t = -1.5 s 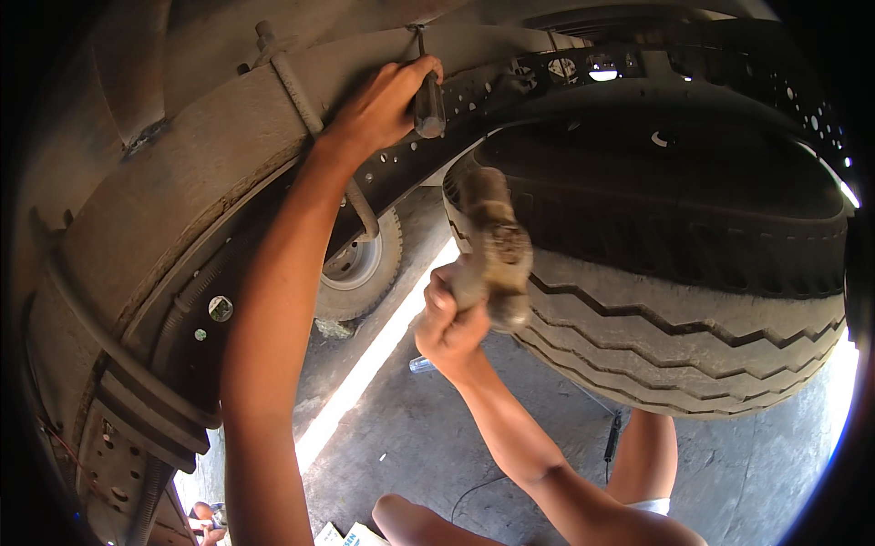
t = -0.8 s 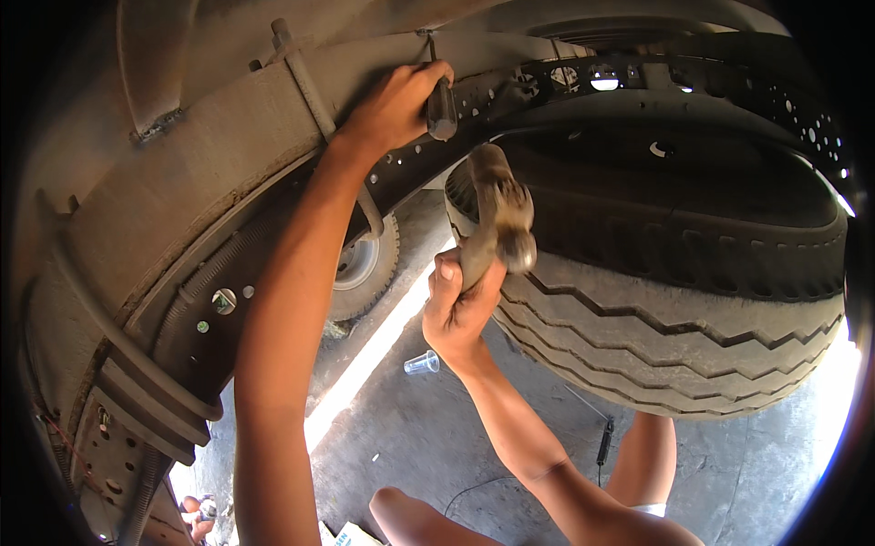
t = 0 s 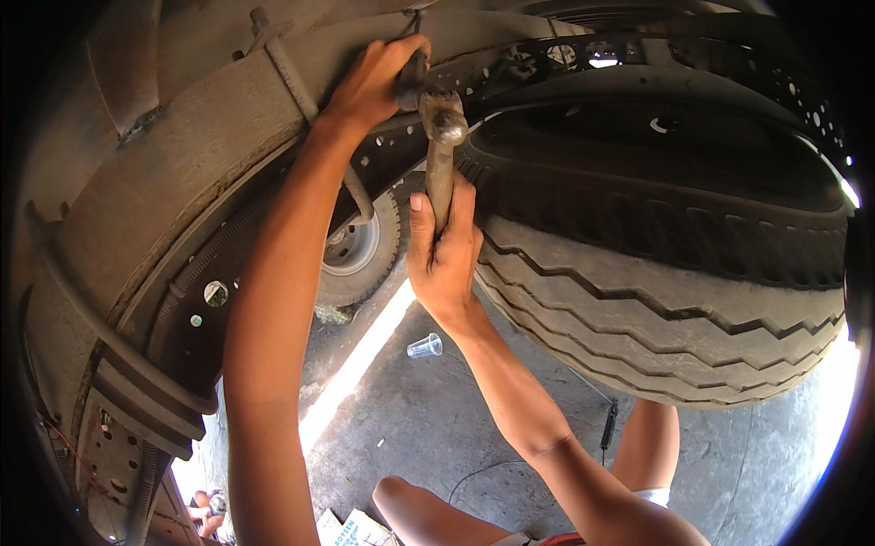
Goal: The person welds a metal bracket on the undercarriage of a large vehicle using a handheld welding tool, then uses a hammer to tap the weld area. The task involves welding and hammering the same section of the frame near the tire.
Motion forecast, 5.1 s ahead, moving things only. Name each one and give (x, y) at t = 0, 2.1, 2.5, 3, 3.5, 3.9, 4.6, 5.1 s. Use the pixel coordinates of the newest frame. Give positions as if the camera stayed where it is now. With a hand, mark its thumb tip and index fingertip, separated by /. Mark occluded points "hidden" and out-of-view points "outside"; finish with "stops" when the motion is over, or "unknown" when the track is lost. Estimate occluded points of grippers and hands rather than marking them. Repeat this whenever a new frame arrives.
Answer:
ball-peen hammer: (440, 164) hidden (567, 457) (579, 459) (591, 461) (574, 455) (554, 469) (552, 471)
black-handled screwdriver: (412, 74) hidden hidden hidden hidden hidden (400, 177) (403, 108)
left hand: (416, 78)/(426, 58) (447, 100)/(457, 55) (546, 306)/(564, 282) (561, 369)/(580, 351) (544, 338)/(564, 321) (419, 163)/(437, 142) (401, 160)/(415, 123) (399, 100)/(412, 64)
right hand: (412, 219)/(441, 188) (525, 464)/(530, 463) (556, 459)/(560, 457) (547, 453)/(554, 448) (544, 457)/(552, 452) (559, 459)/(566, 452) (552, 481)/(555, 474) (551, 483)/(554, 476)

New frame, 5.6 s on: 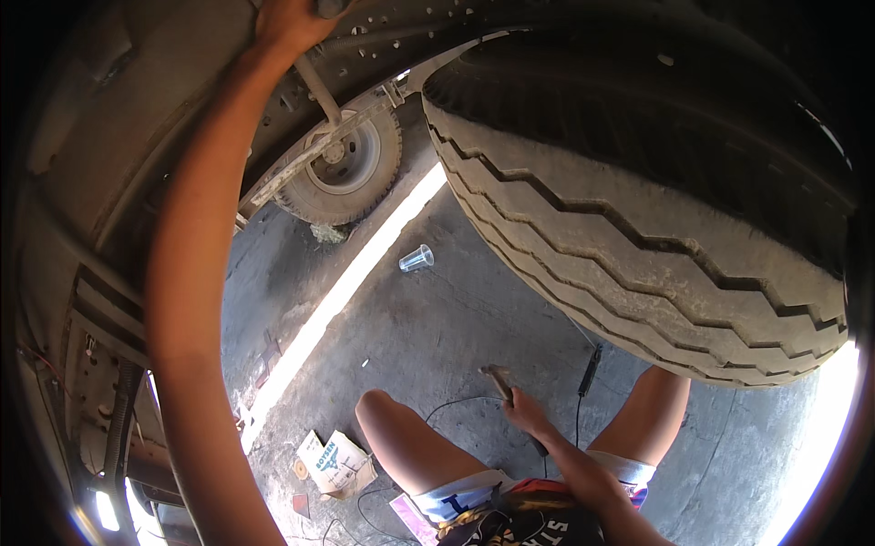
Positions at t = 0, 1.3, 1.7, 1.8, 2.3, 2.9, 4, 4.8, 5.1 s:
ball-peen hammer: (513, 403) (597, 27) (551, 9) (614, 31) (560, 57) (469, 83) (520, 422) stops
black-handled screwdriver: (330, 7) outside outside outside outside (171, 159) (478, 408) stops
welding electrode holder with rod: (589, 370) (589, 370) (589, 370) (589, 370) (589, 370) (589, 370) (589, 370) (478, 372) (492, 232)
left hand: outside outside outside outside outside (241, 87)/(249, 83) (479, 391)/(467, 397) outside outside
right hand: (502, 403)/(510, 392) outside outside outside (624, 21)/(560, 14) (521, 23)/(462, 44) (577, 381)/(596, 374) (469, 391)/(472, 376) (467, 276)/(473, 255)

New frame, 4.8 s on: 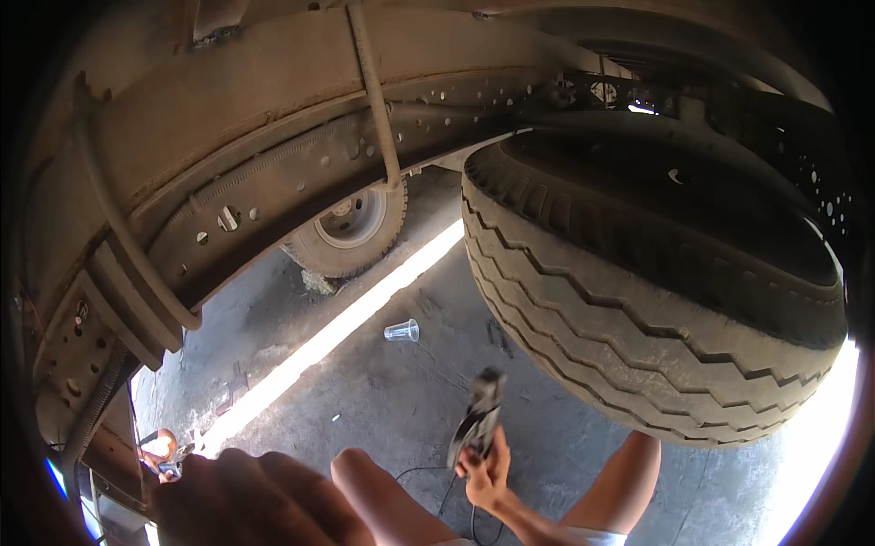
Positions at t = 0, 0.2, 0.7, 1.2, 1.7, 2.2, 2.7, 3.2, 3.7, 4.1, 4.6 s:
welding electrode holder with rod: (477, 426) (525, 302) (512, 109) (503, 94) (490, 91) (482, 90) (495, 93) (501, 94) (514, 100) stops
left hand: outside outside (467, 59)/(477, 119) (468, 71)/(498, 126) (441, 78)/(476, 124) (434, 79)/(475, 119) (449, 75)/(477, 129) (455, 72)/(485, 129) (464, 79)/(488, 139) (468, 82)/(481, 138) (469, 84)/(479, 138)
right hand: (461, 445)/(463, 432) (494, 337)/(497, 320) (503, 119)/(489, 119) (494, 103)/(491, 104) (480, 103)/(479, 103) (477, 103)/(474, 106) (481, 108)/(477, 108) (487, 107)/(478, 108) (498, 111)/(481, 113) (503, 110)/(481, 114) (496, 114)/(478, 117)

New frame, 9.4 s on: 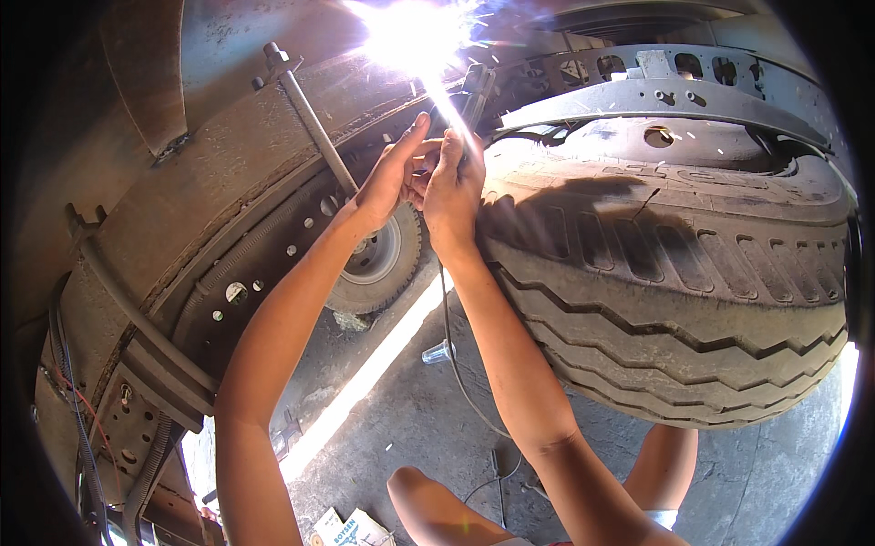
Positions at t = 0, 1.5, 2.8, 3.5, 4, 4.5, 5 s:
black-handled screwdriver: (496, 472) (496, 472) (496, 472) (496, 472) (496, 472) (512, 478) (480, 414)
welding electrode holder with rod: (468, 115) (482, 122) (519, 449) (547, 454) (578, 447) (565, 450) (565, 450)
left hand: (418, 119)/(450, 154) (407, 110)/(459, 159) (254, 519)/(277, 489) (365, 539)/(386, 541) (490, 430)/(489, 438) (523, 469)/(511, 463) (494, 420)/(482, 412)
right hand: (456, 131)/(442, 134) (466, 138)/(451, 141) (524, 465)/(535, 446) (547, 466)/(561, 453) (587, 458)/(598, 444) (556, 506)/(565, 493) (546, 506)/(551, 500)

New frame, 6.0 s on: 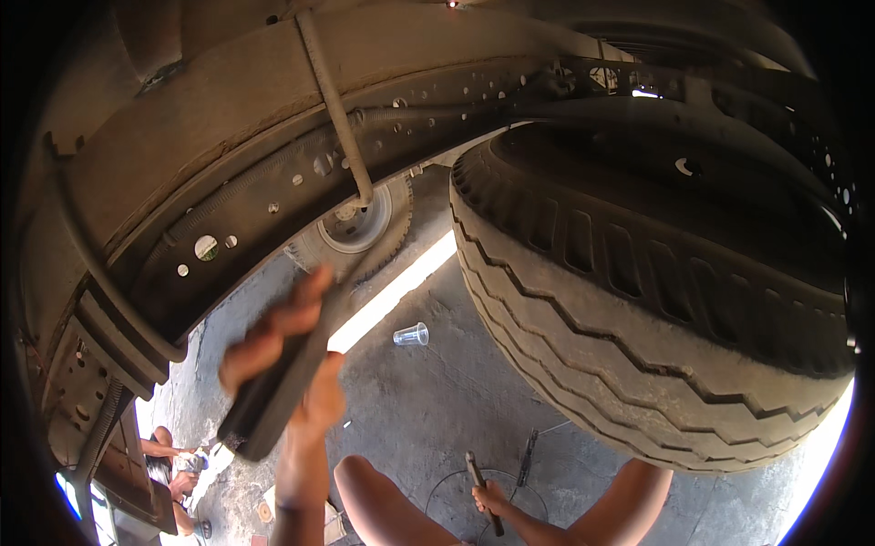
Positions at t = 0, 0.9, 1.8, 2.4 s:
ball-peen hammer: (483, 491) (453, 468) (401, 330) (351, 143)
black-handled screwdriver: (294, 362) (380, 14) (392, 33) (396, 29)
left hand: (349, 356)/(270, 332) (401, 22)/outside (382, 52)/(414, 13) (392, 46)/(413, 15)
right hand: (471, 488)/(473, 493) (444, 470)/(446, 468) (406, 376)/(424, 339) (354, 220)/(395, 182)

